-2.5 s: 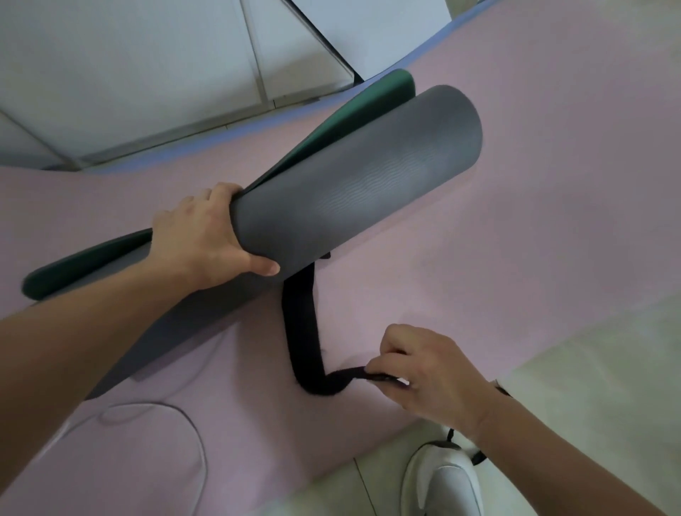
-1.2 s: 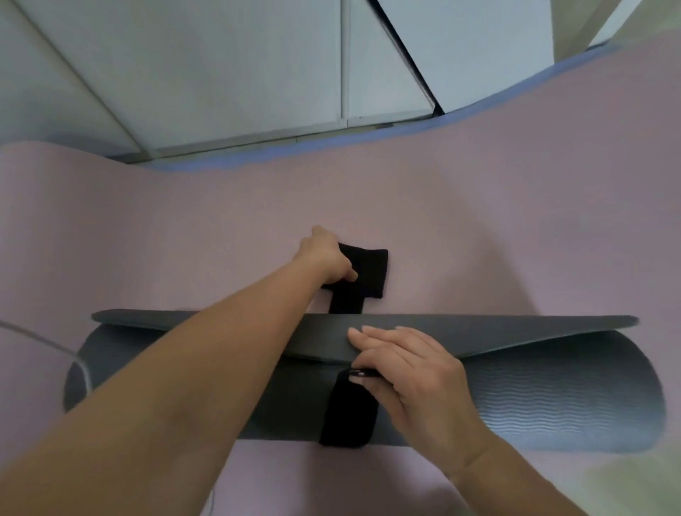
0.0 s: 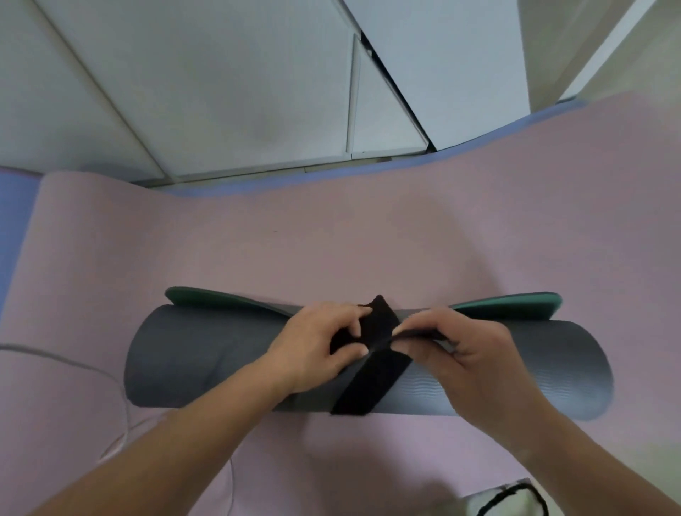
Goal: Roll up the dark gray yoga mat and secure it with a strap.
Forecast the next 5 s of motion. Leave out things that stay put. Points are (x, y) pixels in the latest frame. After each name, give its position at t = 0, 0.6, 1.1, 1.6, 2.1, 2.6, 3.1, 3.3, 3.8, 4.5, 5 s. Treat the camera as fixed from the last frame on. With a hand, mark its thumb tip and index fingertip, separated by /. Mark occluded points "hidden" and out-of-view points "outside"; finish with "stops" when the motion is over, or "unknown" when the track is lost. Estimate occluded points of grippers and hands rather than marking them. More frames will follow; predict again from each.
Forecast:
dark gray yoga mat with green underside: (367, 359) (356, 404) (357, 405) (362, 416) (364, 421) (364, 423) (359, 416) (355, 411) (350, 406) (220, 224) hidden
wide black strap: (372, 360) (361, 391) (360, 403) (358, 416) (356, 422) (358, 422) (344, 416) (330, 422) (335, 413) (342, 308) hidden
left hand: (362, 347)/(359, 337) (343, 420)/(344, 436) (343, 416)/(320, 423) (363, 429)/(329, 345) (368, 442)/(338, 358) (363, 442)/(342, 356) (329, 466)/(338, 341) (310, 456)/(328, 336) (197, 331)/(166, 333) outside unknown
right hand: (396, 343)/(389, 328) (354, 318)/(354, 318) (342, 351)/(349, 351) (348, 345)/(353, 347) (341, 349)/(358, 348) (345, 349)/(349, 366) (358, 463)/(348, 344) (334, 473)/(327, 335) (328, 464)/(329, 343) (320, 330)/(332, 200) unknown

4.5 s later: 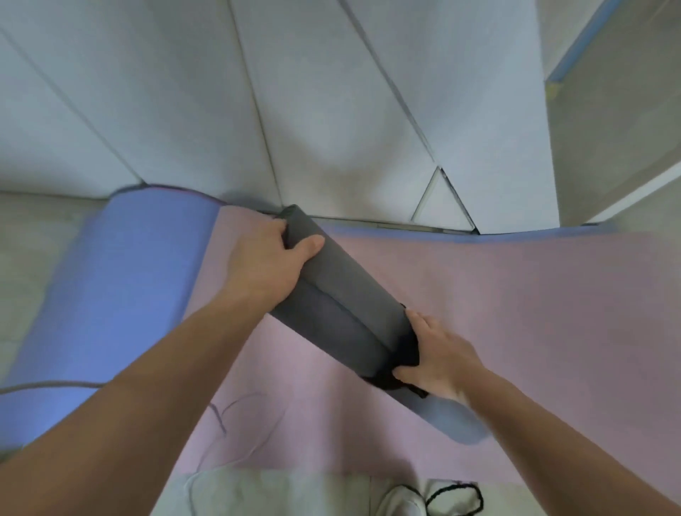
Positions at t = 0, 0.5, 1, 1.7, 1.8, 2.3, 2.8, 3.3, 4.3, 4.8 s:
dark gray yoga mat with green underside: (367, 325) (293, 283) (287, 297) outside outside hidden hidden outside outside outside
wide black strap: (398, 360) hidden hidden hidden hidden hidden hidden hidden outside outside
left hand: (320, 231)/(302, 239) (356, 288)/(336, 285) (198, 161)/(205, 177) unknown
right hand: (389, 367)/(403, 306) (276, 131)/(318, 149) (231, 188)/(281, 158) unknown

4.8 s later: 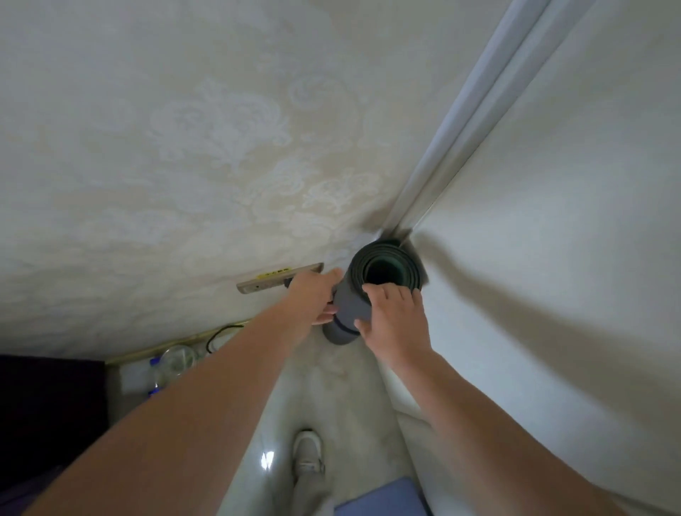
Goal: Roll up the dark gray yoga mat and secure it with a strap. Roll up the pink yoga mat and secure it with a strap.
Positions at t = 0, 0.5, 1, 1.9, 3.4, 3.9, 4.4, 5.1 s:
dark gray yoga mat with green underside: (367, 293) (361, 312) (361, 312) hidden hidden hidden hidden hidden
wide black strap: (344, 327) outside hidden hidden hidden hidden hidden hidden
left hand: (340, 266)/(339, 282) outside unknown
right hand: (355, 317)/(365, 282) outside/(363, 443) unknown

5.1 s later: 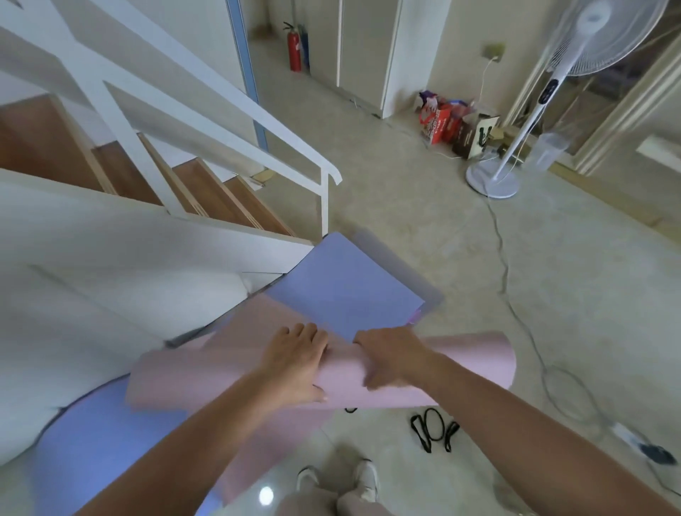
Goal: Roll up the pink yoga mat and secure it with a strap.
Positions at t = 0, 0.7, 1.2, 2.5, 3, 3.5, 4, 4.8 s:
pink yoga mat: (293, 378) (320, 453) (310, 475) (308, 472) (309, 481) (311, 476) (308, 465) (304, 453)
left hand: (317, 396)/(318, 345) outside outside outside outside outside (333, 487)/(315, 477) outside/(325, 498)
right hand: (366, 380)/(359, 339) outside/(395, 514) outside outside outside/(379, 507) outside outside/(365, 510) (345, 505)/(350, 488)

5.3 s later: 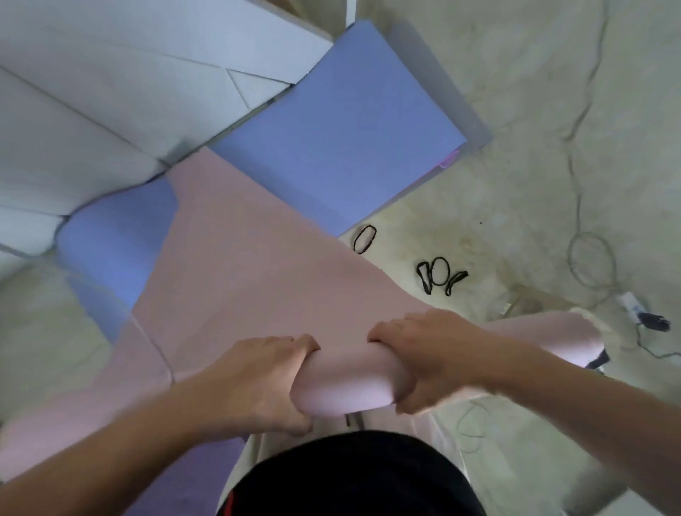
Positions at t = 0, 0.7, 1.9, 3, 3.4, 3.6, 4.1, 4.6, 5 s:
pink yoga mat: (287, 325) (250, 409) (264, 344) (269, 321) (251, 372) (236, 453) (283, 457) (290, 384) (307, 370)
left hand: (311, 422)/(319, 363) (321, 446)/(303, 382) (309, 321)/(297, 317) (283, 356)/(289, 319) (237, 441)/(265, 346) outside/(245, 378) (289, 451)/(297, 425) (282, 328)/(270, 326) (305, 342)/(308, 349)
right hand: (391, 407)/(365, 342) (357, 433)/(352, 382) (330, 349)/(336, 339) (336, 345)/(322, 315) (352, 388)/(320, 322) unknown

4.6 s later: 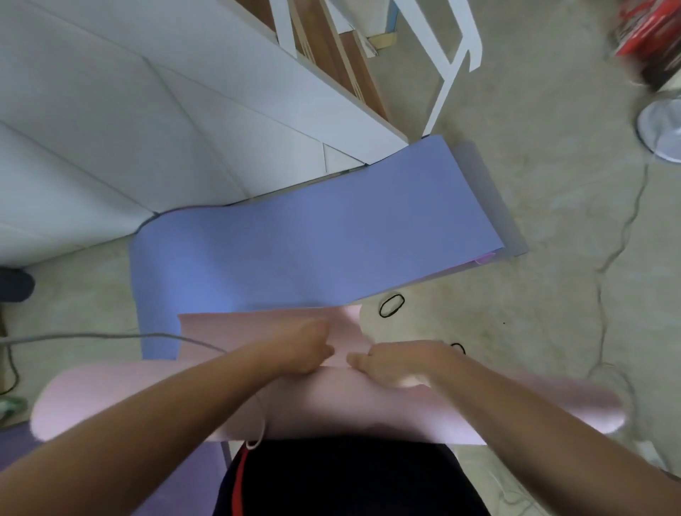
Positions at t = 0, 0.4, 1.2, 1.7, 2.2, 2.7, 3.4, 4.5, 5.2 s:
pink yoga mat: (330, 394) (333, 395) (323, 373) (333, 359) (344, 404) (342, 421) (345, 387) (307, 311) (197, 168)
left hand: (336, 346)/(323, 343) (336, 371)/(333, 380) (337, 343)/(331, 341) (340, 338)/(328, 351) (377, 361)/(364, 383) (350, 363)/(343, 370) (342, 341)/(339, 348) (320, 319)/(303, 302) (240, 203)/(206, 180)
right hand: (353, 350)/(370, 360) (354, 365)/(361, 374) (347, 360)/(347, 361) (360, 387)/(352, 345) (434, 429)/(396, 369) (384, 382)/(382, 375) (362, 358)/(366, 374) (335, 335)/(336, 301) (246, 208)/(245, 178)

